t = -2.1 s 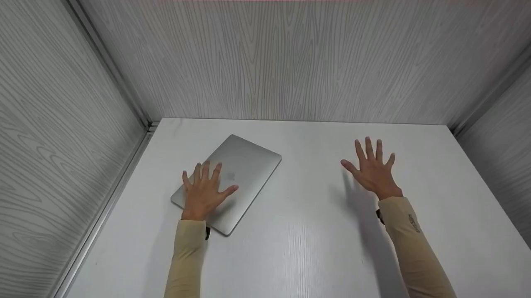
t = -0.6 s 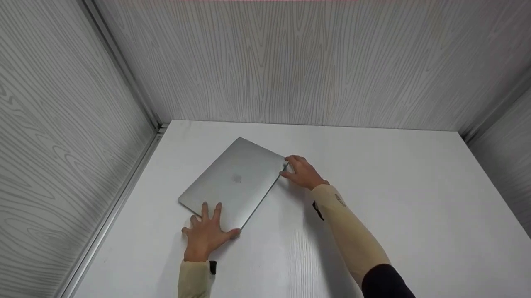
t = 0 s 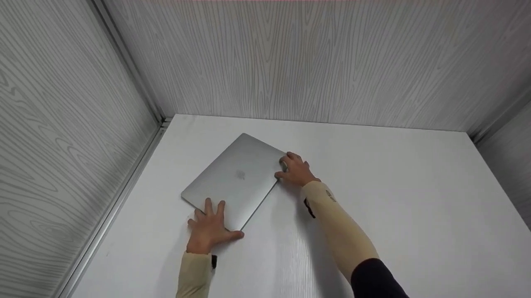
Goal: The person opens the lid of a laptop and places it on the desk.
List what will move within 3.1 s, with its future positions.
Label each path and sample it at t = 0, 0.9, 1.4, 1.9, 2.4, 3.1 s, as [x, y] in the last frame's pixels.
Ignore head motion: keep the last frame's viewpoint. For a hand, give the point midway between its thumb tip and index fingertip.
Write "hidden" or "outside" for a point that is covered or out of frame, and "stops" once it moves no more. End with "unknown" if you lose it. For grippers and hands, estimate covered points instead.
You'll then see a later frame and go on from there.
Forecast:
silver laptop: [240, 178] [241, 178] [242, 177] [243, 177] [243, 177] [251, 174]
right hand: [274, 164] [272, 163] [275, 164] [275, 165] [275, 167] [284, 170]

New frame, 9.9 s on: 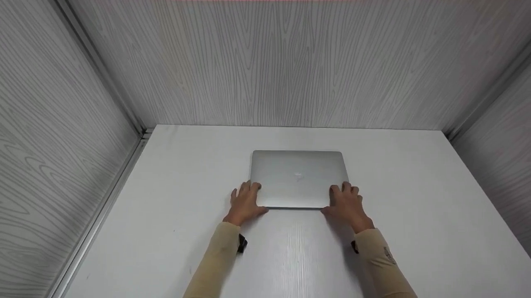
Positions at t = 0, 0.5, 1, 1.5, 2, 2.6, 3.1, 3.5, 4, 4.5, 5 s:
right hand: [323, 194] [304, 196] [303, 196] [304, 197] [303, 196] [302, 196] [304, 196] [305, 193] [305, 192] [305, 193] [311, 195]

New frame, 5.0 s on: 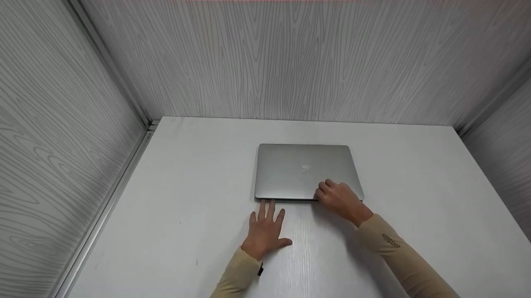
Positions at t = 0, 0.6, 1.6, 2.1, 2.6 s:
right hand: [318, 189] [345, 190] [354, 189] [356, 187] [358, 178]

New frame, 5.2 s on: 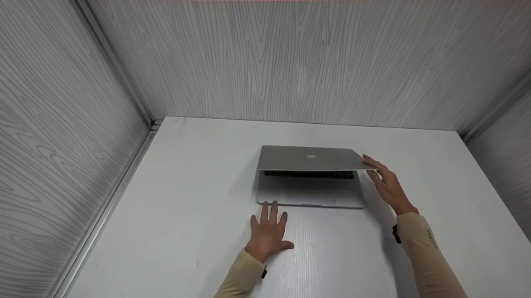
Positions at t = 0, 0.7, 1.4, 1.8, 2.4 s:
right hand: [362, 162] [362, 152] [364, 145] [364, 140] [362, 131]

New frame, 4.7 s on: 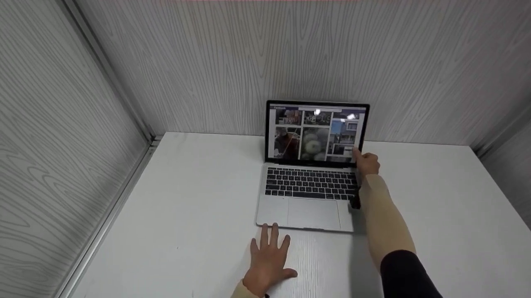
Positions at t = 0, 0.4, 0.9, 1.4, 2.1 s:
right hand: [351, 152] [352, 154] [354, 170] [356, 188] [361, 213]

